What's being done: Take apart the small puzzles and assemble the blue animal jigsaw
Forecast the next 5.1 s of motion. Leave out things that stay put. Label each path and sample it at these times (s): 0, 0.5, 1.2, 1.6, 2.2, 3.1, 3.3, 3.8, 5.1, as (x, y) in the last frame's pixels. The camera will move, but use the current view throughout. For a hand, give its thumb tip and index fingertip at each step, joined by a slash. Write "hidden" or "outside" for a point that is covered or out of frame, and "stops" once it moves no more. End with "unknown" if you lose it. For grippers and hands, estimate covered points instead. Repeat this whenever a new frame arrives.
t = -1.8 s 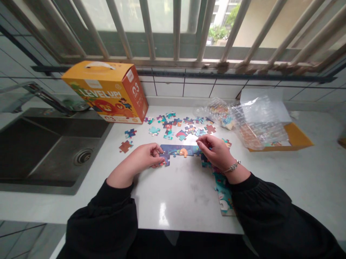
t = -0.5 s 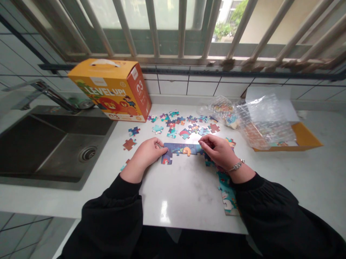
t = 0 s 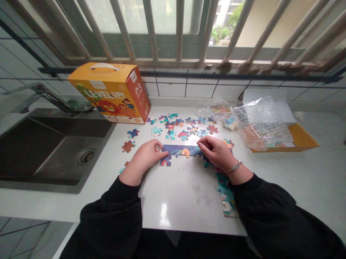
dark blue and red edge puzzle piece: (170, 125) (170, 125) (167, 124) (165, 166) (166, 175) stops
left hand: (167, 153)/(162, 150) (170, 136)/(169, 136) (167, 127)/(172, 125) (163, 168)/(156, 170) (167, 180)/(169, 174) (163, 181)/(164, 173) (164, 181)/(164, 172) (165, 172)/(163, 162) (165, 181)/(167, 172)
right hand: (199, 144)/(199, 148) (199, 144)/(199, 147) (199, 143)/(199, 146) (199, 144)/(199, 146) (199, 144)/(199, 146) (199, 144)/(200, 146) (199, 144)/(199, 146) (210, 133)/(204, 140) (206, 136)/(201, 144)

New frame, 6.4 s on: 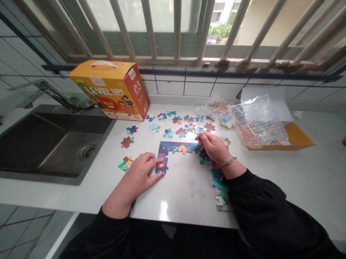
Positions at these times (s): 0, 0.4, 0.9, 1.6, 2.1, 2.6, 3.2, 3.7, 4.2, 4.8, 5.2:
red and teal puzzle piece: (182, 132) (182, 132) (182, 131) (158, 170) (155, 183) (158, 182) (160, 181) (159, 183) (159, 186) (160, 186) (160, 183)
left hand: (162, 172)/(163, 162) (166, 160)/(164, 158) (183, 136)/(178, 130) (159, 166)/(158, 164) (157, 180)/(150, 177) (162, 183)/(158, 175) (162, 181)/(154, 180) (157, 177)/(158, 177) (158, 176)/(162, 168) (157, 192)/(156, 182) (155, 186)/(158, 177)

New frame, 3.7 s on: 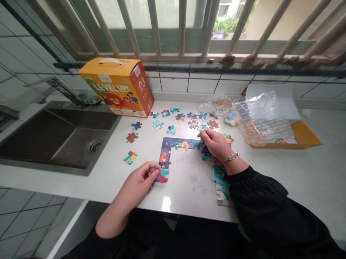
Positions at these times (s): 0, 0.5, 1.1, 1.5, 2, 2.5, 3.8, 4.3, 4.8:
orange and teal puzzle piece: (229, 139) (229, 139) (229, 139) (229, 139) (229, 139) (229, 139) (222, 138) (199, 136) (197, 140)
left hand: (160, 170)/(161, 171) (161, 169)/(165, 163) (160, 185)/(158, 175) (158, 179)/(161, 170) (162, 182)/(166, 172) (162, 166)/(166, 152) (161, 164)/(166, 155) stops
right hand: (200, 132)/(199, 140) (201, 132)/(200, 140) (200, 133)/(200, 140) (200, 133)/(200, 140) (200, 133)/(200, 140) (222, 124)/(217, 129) (222, 142)/(222, 135) (202, 139)/(198, 134) (200, 143)/(198, 140)

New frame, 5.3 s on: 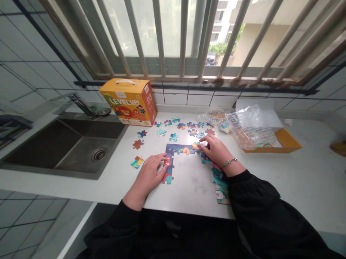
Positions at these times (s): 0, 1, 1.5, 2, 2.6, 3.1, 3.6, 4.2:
blue and orange puzzle piece: (181, 126) (180, 127) (189, 128) (220, 150) (180, 149) (168, 149) (182, 149) (177, 139)
left hand: (166, 166)/(168, 162) (164, 167)/(167, 165) (153, 163)/(155, 159) (143, 162)/(146, 157) (152, 162)/(154, 163) (165, 148)/(166, 148) (182, 152)/(184, 149) (176, 140)/(177, 142)
right hand: (199, 145)/(200, 143) (182, 129)/(182, 122) (189, 131)/(191, 121) (218, 153)/(223, 146) (179, 146)/(184, 145) (204, 131)/(205, 128) (206, 130)/(206, 128) (207, 133)/(209, 129)

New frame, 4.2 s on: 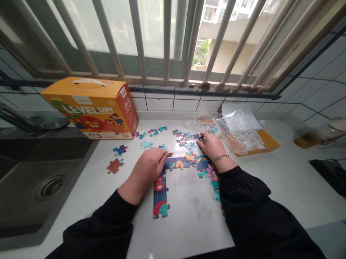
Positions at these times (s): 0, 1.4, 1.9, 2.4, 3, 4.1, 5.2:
blue and orange puzzle piece: (169, 154) hidden hidden hidden hidden (155, 158) (148, 156)
dark blue puzzle piece: (200, 137) (172, 173) (182, 175) stops
blue and reddish-brown puzzle piece: (178, 134) (178, 134) (178, 134) (178, 134) (178, 134) (178, 134) (172, 145)
left hand: (167, 155)/(168, 156) (163, 161)/(155, 169) (164, 162)/(155, 170) (163, 161)/(156, 168) (163, 161)/(157, 169) (170, 160)/(158, 161) (162, 150)/(150, 158)
right hand: (198, 141)/(200, 136) (175, 174)/(175, 170) (185, 171)/(188, 171) (185, 167)/(186, 168) (182, 180)/(179, 172) (180, 168)/(181, 168) (175, 149)/(173, 144)

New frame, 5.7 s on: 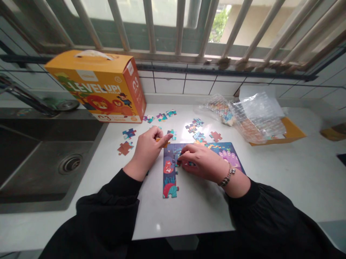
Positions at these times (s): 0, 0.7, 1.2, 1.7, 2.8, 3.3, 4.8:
blue and orange puzzle piece: (159, 140) (160, 139) (176, 153) (176, 154) (183, 167) (183, 173) (192, 173)
left hand: (173, 134)/(161, 141) (174, 136)/(162, 141) (180, 157)/(178, 155) (178, 162)/(177, 148) (176, 154)/(177, 156) stops
right hand: (185, 164)/(179, 163) (187, 157)/(182, 157) (199, 148)/(191, 147) (193, 148)/(189, 148) (187, 171)/(181, 164) (189, 178)/(179, 172) (200, 178)/(195, 168)

